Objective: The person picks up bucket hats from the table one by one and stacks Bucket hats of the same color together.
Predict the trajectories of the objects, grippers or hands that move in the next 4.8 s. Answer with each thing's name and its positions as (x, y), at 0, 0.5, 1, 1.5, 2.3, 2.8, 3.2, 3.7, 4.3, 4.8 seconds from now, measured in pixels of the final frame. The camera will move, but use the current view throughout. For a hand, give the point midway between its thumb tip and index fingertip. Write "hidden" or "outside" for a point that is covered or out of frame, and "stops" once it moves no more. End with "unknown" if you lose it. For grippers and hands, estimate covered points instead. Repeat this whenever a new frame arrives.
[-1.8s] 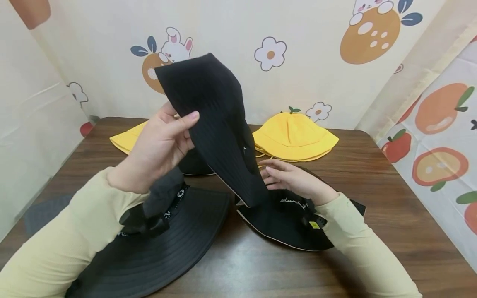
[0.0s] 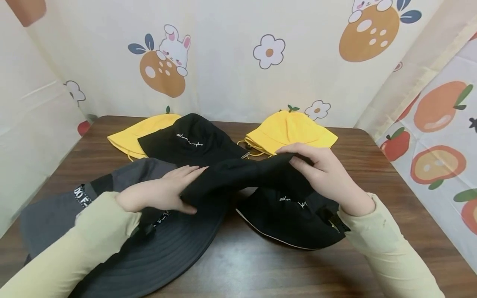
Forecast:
black bucket hat with smiley face: (246, 176) (263, 146) (288, 165) (303, 195) (307, 200) (308, 199) (304, 201) stops
left hand: (199, 191) (202, 156) (239, 151) (262, 178) (267, 184) (272, 184) (260, 192) stops
right hand: (285, 157) (315, 140) (340, 154) (349, 178) (356, 184) (358, 186) (349, 190) (349, 192) (349, 195) (349, 187)

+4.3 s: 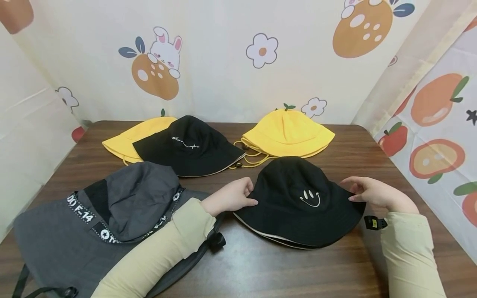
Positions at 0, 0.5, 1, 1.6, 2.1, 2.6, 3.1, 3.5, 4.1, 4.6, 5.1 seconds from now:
black bucket hat with white script: (188, 147) (188, 147) (188, 147) (188, 147) (188, 147) (188, 147) (187, 147) (187, 147) (182, 121) (174, 108) (201, 116)
left hand: (255, 199) (257, 197) (250, 171) (163, 119) (142, 134) unknown
right hand: (347, 194) (347, 185) (333, 183) (326, 189) (323, 190) (323, 191) (323, 190) (324, 190) (323, 190) (323, 188) (309, 170)

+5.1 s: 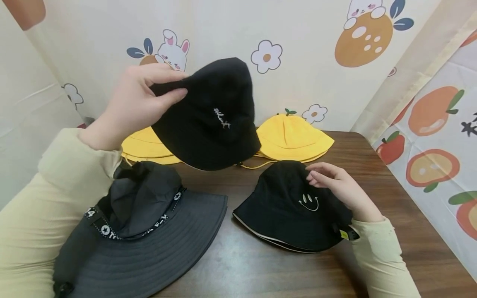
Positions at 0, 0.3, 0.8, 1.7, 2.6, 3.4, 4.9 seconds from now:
black bucket hat with white script: (210, 116) (237, 132) (255, 162) (274, 152) (290, 190) (295, 199) (298, 202)
left hand: (187, 82) (211, 98) (224, 131) (218, 154) (251, 180) (254, 190) (248, 198)
right hand: (309, 173) (299, 164) (294, 176) (325, 157) (340, 177) (342, 184) (348, 197)

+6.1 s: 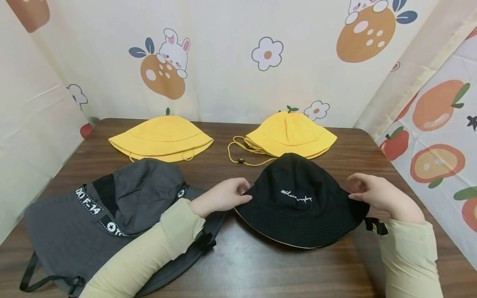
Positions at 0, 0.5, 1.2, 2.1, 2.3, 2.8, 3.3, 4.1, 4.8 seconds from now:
yellow bucket hat with sprout: (162, 138) (162, 138) (162, 138) (170, 135) (172, 135) (176, 133) (173, 106) (196, 109) (195, 132)
left hand: (251, 195) (250, 186) (154, 118) unknown
right hand: (350, 191) (318, 197) (309, 204) (310, 204) (309, 204) (313, 202) (302, 173) (243, 129) (234, 135)

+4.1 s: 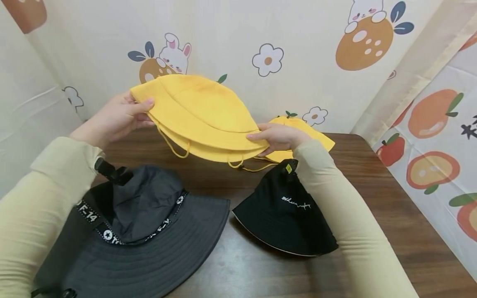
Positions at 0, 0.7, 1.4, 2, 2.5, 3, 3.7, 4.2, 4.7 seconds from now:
yellow bucket hat with sprout: (200, 116) (197, 138) (196, 147) (196, 147) (201, 148) stops
left hand: (156, 99) (152, 132) (150, 145) (146, 150) (154, 123) (198, 142) (226, 181) stops
right hand: (244, 134) (234, 141) (233, 149) (236, 149) (238, 139) (248, 151) (260, 173) (286, 145) (324, 135)

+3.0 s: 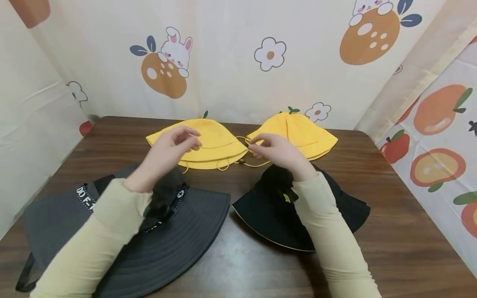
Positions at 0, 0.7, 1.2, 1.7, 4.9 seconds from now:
yellow bucket hat with sprout: (296, 132) (296, 132) (296, 132) (296, 132) (265, 81)
left hand: (197, 138) (225, 176) (224, 177) (224, 178) (250, 142)
right hand: (248, 147) (260, 169) (285, 140) (327, 131) (303, 90)

